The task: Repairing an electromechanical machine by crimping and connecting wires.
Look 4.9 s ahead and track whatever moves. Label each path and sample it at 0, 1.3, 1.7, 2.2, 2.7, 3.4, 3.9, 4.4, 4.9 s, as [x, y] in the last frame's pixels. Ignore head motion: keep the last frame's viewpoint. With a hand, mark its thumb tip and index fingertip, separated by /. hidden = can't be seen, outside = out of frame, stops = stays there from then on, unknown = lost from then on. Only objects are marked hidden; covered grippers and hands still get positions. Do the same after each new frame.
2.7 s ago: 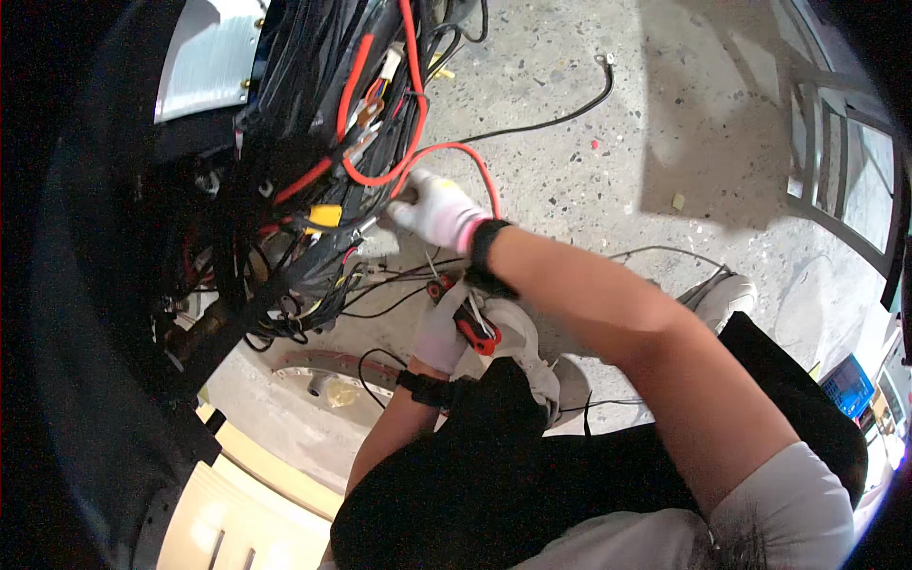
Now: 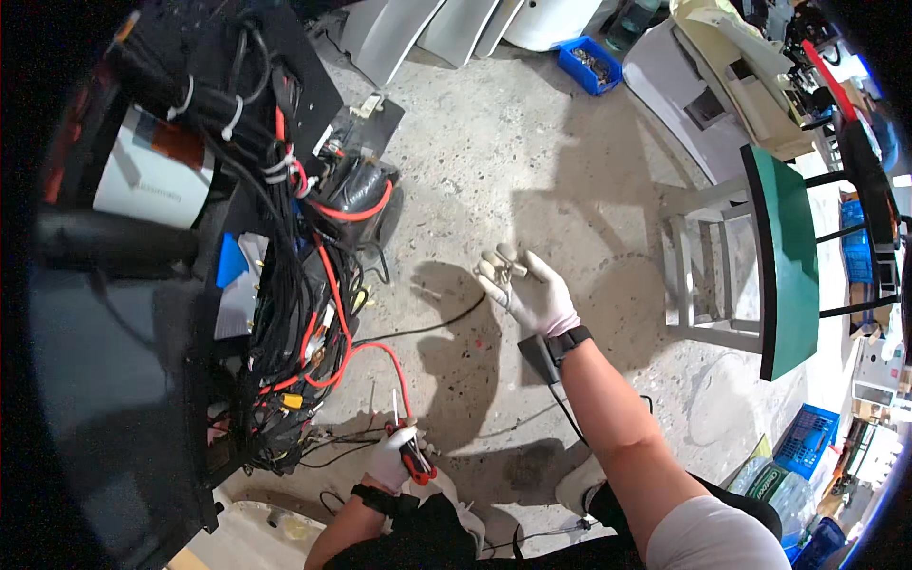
red and black folding hex key set: [412, 456] [399, 467] [401, 433] [401, 441] [381, 498] [385, 446] [384, 421] [393, 393] [377, 370]
small metal screws and nuts: [502, 272] [593, 119] [668, 134] [651, 122] hidden hidden hidden hidden hidden
left hand: [410, 429]/[413, 422] [390, 439]/[396, 444] [405, 410]/[410, 415] [403, 418]/[406, 417] [367, 473]/[370, 469] [366, 414]/[381, 417] [345, 390]/[362, 393] [352, 363]/[367, 358] [346, 347]/[356, 335]
right hand: [527, 254]/[500, 253] [598, 108]/[589, 112] [668, 134]/[657, 122] [652, 104]/[652, 118] [628, 38]/[616, 47] [515, 284]/[518, 281] [382, 442]/[392, 424] [396, 418]/[417, 411] [377, 402]/[402, 396]

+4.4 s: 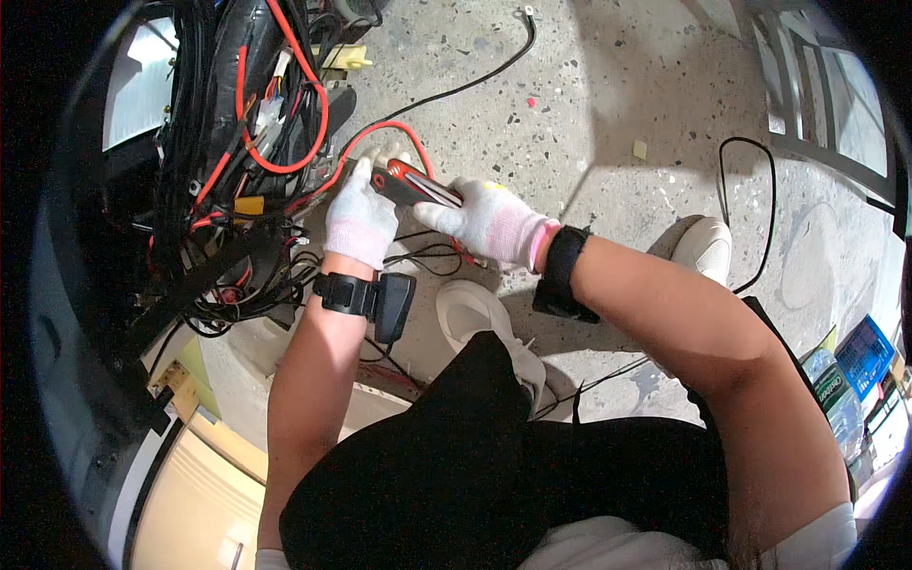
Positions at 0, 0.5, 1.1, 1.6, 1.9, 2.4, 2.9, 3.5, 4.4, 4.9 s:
red and black folding hex key set: [416, 188] [395, 165] [391, 162] [393, 162] [397, 167] [403, 163] [391, 161] [390, 163] [400, 169] [406, 153]
left hand: [360, 161]/[381, 152] [355, 148]/[368, 134] [338, 139]/[359, 126] [348, 133]/[368, 132] [336, 133]/[356, 140] [346, 133]/[360, 141] [335, 138]/[360, 142] [339, 135]/[367, 132] [357, 138]/[393, 131] [375, 134]/[401, 134]
right hand: [417, 216]/[451, 210] [389, 198]/[430, 192] [392, 181]/[420, 202] [391, 172]/[413, 199] [395, 160]/[410, 193] [405, 145]/[403, 190] [397, 176]/[416, 188] [380, 172]/[414, 196] [399, 180]/[407, 180] [412, 166]/[424, 132]

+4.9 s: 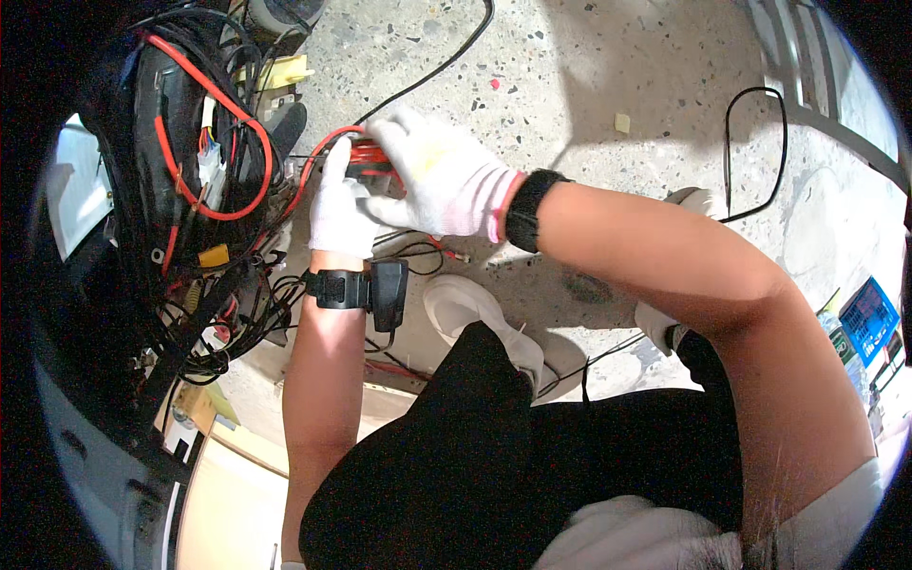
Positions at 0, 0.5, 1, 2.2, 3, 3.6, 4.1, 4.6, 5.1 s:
red and black folding hex key set: [368, 158] [363, 181] [367, 159] [361, 164] [370, 174] [369, 160] [376, 177] [431, 218] [406, 192]
left hand: [334, 142]/[363, 135] [337, 149]/[369, 137] [349, 150]/[360, 138] [353, 140]/[355, 117] [338, 148]/[358, 131] [344, 146]/[362, 130] [355, 155]/[378, 145] [423, 205]/[425, 193] [356, 171]/[382, 163]
right hand: [373, 177]/[381, 135] [396, 205]/[382, 155] [399, 184]/[389, 148] [395, 205]/[382, 147] [383, 174]/[396, 171] [382, 188]/[415, 155] [382, 200]/[395, 145] [340, 162]/[349, 130] [399, 115]/[407, 110]

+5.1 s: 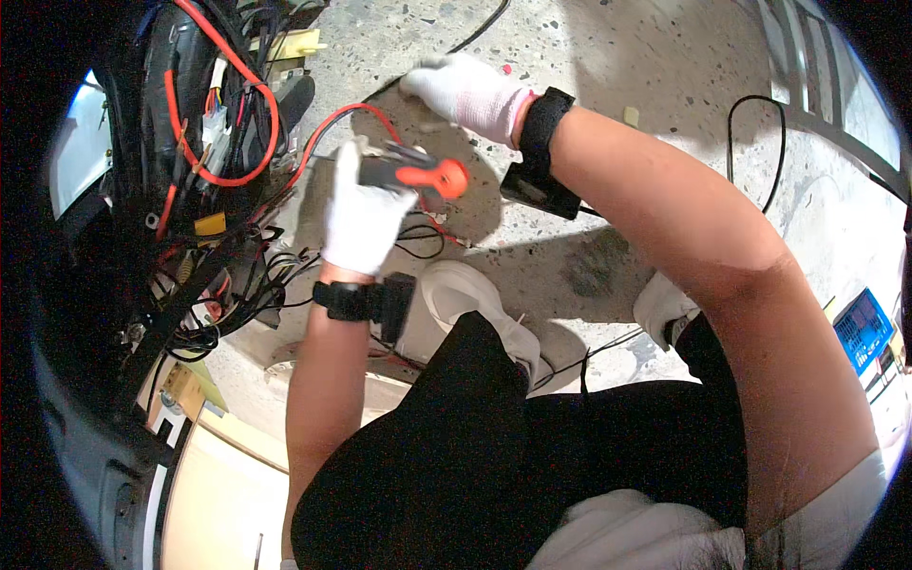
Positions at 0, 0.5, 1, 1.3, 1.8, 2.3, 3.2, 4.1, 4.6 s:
red and black folding hex key set: [410, 172] [395, 154] [374, 144] [373, 145] [385, 149] [378, 134] [368, 146] [383, 151] [381, 141]
left hand: [361, 149]/[388, 142] [358, 126]/[373, 126] [327, 118]/[360, 115] [322, 116]/[358, 114] [327, 113]/[353, 119] [323, 117]/[351, 112] [345, 116]/[362, 113] [339, 116]/[357, 114] [338, 116]/[366, 114]
right hand: [408, 96]/[416, 91] [393, 139]/[430, 177] [374, 150]/[407, 164] [373, 151]/[404, 161] [384, 135]/[409, 178] [371, 155]/[420, 161] [369, 184]/[409, 178] [376, 146]/[412, 155] [388, 157]/[434, 144]

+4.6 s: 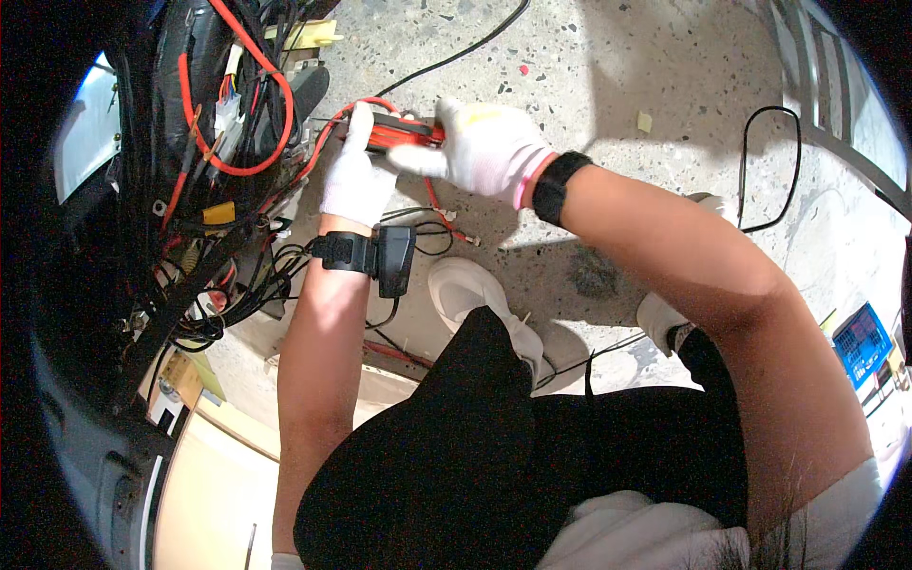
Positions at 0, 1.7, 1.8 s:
red and black folding hex key set: [393, 135] [389, 155] [391, 158]
left hand: [350, 109]/[378, 108] [374, 125]/[382, 114] [372, 125]/[380, 114]
right hand: [401, 153]/[447, 141] [405, 173]/[429, 165] [401, 166]/[425, 167]

